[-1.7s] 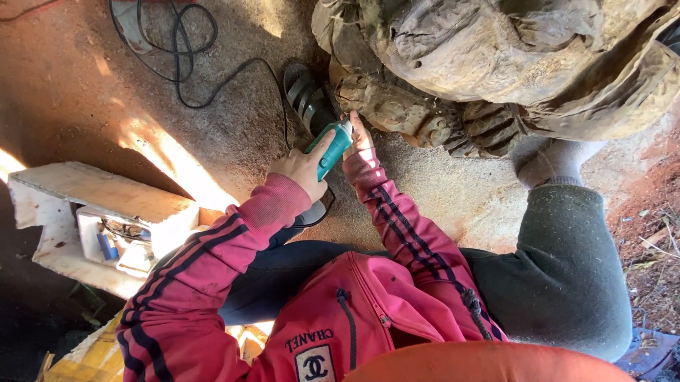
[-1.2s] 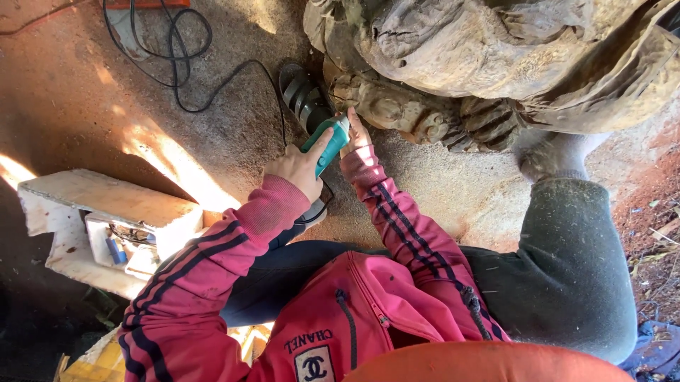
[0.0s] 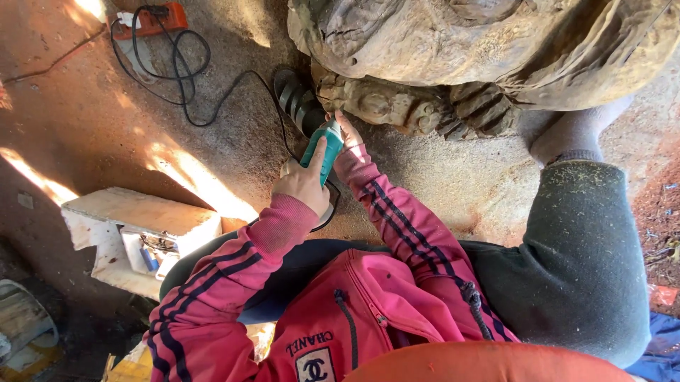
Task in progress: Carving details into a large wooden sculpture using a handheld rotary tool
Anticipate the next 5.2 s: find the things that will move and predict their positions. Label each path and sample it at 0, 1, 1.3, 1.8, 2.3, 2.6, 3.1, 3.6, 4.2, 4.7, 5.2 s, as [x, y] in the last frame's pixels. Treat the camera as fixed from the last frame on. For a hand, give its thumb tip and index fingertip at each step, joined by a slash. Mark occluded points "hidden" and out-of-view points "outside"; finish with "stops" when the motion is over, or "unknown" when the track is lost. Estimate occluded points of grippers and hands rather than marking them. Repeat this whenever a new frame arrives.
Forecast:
teal rotary tool: [323, 150] [316, 148] [314, 148] [318, 145] [330, 157] [331, 158] [334, 160] [334, 156] [340, 162] [354, 159] [355, 159]
left hand: [324, 186]/[319, 137] [307, 181]/[315, 136] [306, 180]/[313, 135] [308, 178]/[318, 132] [334, 193]/[327, 148] [337, 192]/[329, 147] [342, 194]/[330, 151] [341, 192]/[330, 148] [348, 193]/[333, 152] [370, 196]/[342, 155] [371, 194]/[342, 155]
right hand: [339, 118]/[332, 113] [337, 114]/[331, 113] [336, 111]/[325, 113] [341, 111]/[337, 110] [341, 118]/[331, 119] [342, 116]/[334, 125] [343, 118]/[335, 122] [344, 113]/[337, 122] [341, 112]/[338, 121] [347, 108]/[344, 121] [349, 108]/[345, 124]

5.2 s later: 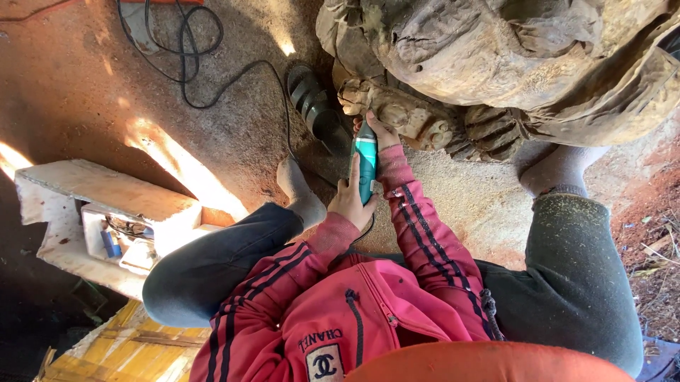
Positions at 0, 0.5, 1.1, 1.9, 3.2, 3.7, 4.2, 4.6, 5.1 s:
teal rotary tool: [365, 161] [357, 156] [333, 103] [331, 101] [324, 99] [320, 100] [305, 95] [320, 96] [315, 99]
left hand: [377, 197]/[355, 155] [351, 191]/[350, 139] [316, 80]/[360, 83] [350, 80]/[308, 39] [335, 80]/[346, 77] [318, 90]/[292, 73] [312, 81]/[280, 61] [320, 73]/[294, 65] [317, 80]/[292, 67]
right hand: [367, 111]/[359, 126] [377, 102]/[356, 115] [356, 100]/[344, 90] [347, 104]/[342, 91] [344, 94]/[334, 89] [351, 91]/[341, 87] [330, 87]/[318, 79] [312, 102]/[335, 82] [346, 84]/[331, 83]

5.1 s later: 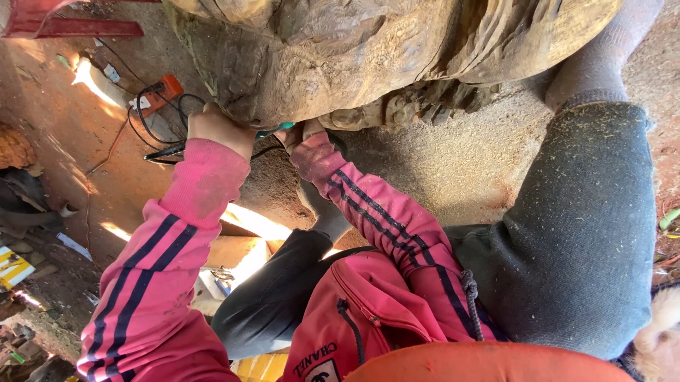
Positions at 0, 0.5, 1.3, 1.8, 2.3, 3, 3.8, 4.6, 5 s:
teal rotary tool: [272, 129] [274, 129] [348, 173] [368, 161] [376, 160] [367, 162] [367, 164] [338, 164] [335, 167]
left hand: [247, 124]/[223, 124] [236, 157]/[256, 129] [368, 205]/[337, 176] [393, 189]/[363, 157] [394, 191]/[365, 162] [390, 192]/[362, 160] [386, 196]/[360, 164] [338, 203]/[313, 167] [341, 201]/[315, 166]
right hand: [304, 93]/[292, 98] [301, 103]/[298, 110] [323, 133]/[336, 130] [332, 125]/[351, 129] [343, 121]/[371, 121] [330, 118]/[348, 129] [332, 124]/[361, 134] [331, 111]/[358, 121] [321, 116]/[351, 131]

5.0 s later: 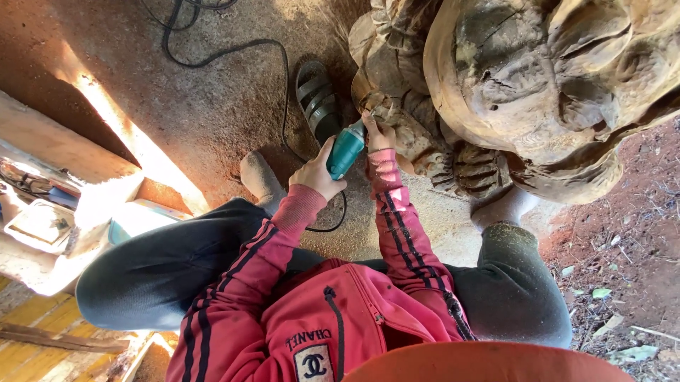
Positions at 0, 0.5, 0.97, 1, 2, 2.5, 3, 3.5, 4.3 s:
teal rotary tool: [345, 151] [341, 151] [340, 152] [340, 151] [345, 160] [309, 112] [324, 95] [315, 94] [334, 62]
left hand: [342, 180]/[333, 139] [341, 181]/[328, 140] [342, 180]/[329, 143] [342, 181]/[329, 144] [355, 188]/[335, 152] [285, 136]/[311, 88] [295, 106]/[331, 73] [289, 106]/[323, 70] [312, 33]/[355, 36]
right hand: [364, 108]/[369, 136] [359, 110]/[366, 138] [355, 110]/[363, 138] [354, 111]/[363, 138] [352, 115]/[366, 142] [346, 93]/[336, 101] [364, 89]/[356, 104] [352, 81]/[343, 103] [364, 94]/[347, 88]

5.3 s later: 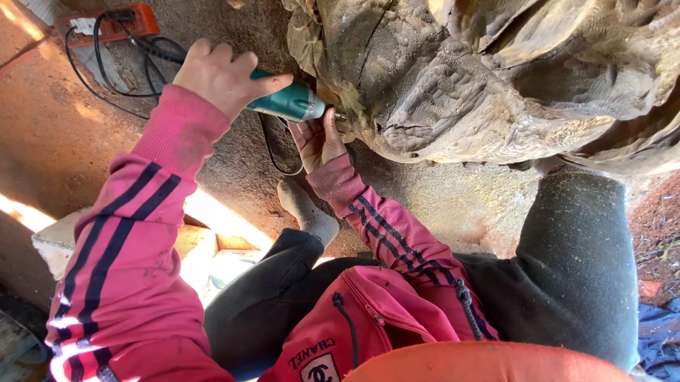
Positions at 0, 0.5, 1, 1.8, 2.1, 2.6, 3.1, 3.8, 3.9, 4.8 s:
teal rotary tool: [280, 98] [287, 88] [279, 93] [264, 113] [263, 126] [270, 149] [262, 144] [269, 134] [267, 136] [295, 174]
left hand: [243, 85]/[281, 73] [241, 72]/[291, 63] [240, 74]/[279, 65] [230, 124]/[268, 86] [236, 144]/[262, 102] [253, 171]/[263, 129] [236, 164]/[257, 122] [236, 152]/[264, 109] [235, 161]/[259, 112] [291, 212]/[278, 157]
right hand: [333, 111]/[314, 108] [336, 109]/[314, 101] [331, 110]/[311, 106] [318, 115]/[308, 110] [313, 117]/[305, 119] [308, 126]/[304, 126] [305, 122]/[298, 126] [316, 111]/[300, 110] [313, 111]/[299, 109] [306, 123]/[307, 133]

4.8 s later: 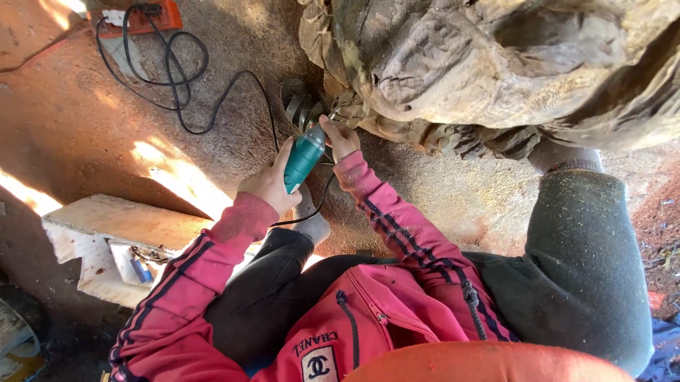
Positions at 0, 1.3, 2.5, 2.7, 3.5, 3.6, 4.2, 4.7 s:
teal rotary tool: [303, 159] [315, 160] [345, 160] [345, 159] [336, 159] stops
left hand: [296, 192]/[288, 140] [312, 196]/[302, 144] [351, 190]/[328, 153] [353, 191]/[328, 152] [343, 186]/[322, 146] stops
right hand: [316, 114]/[316, 126] [327, 116]/[330, 128] [342, 113]/[352, 113] [342, 115]/[354, 116] [336, 122]/[349, 124] [334, 120]/[349, 123] [337, 116]/[352, 115] [331, 117]/[352, 129]

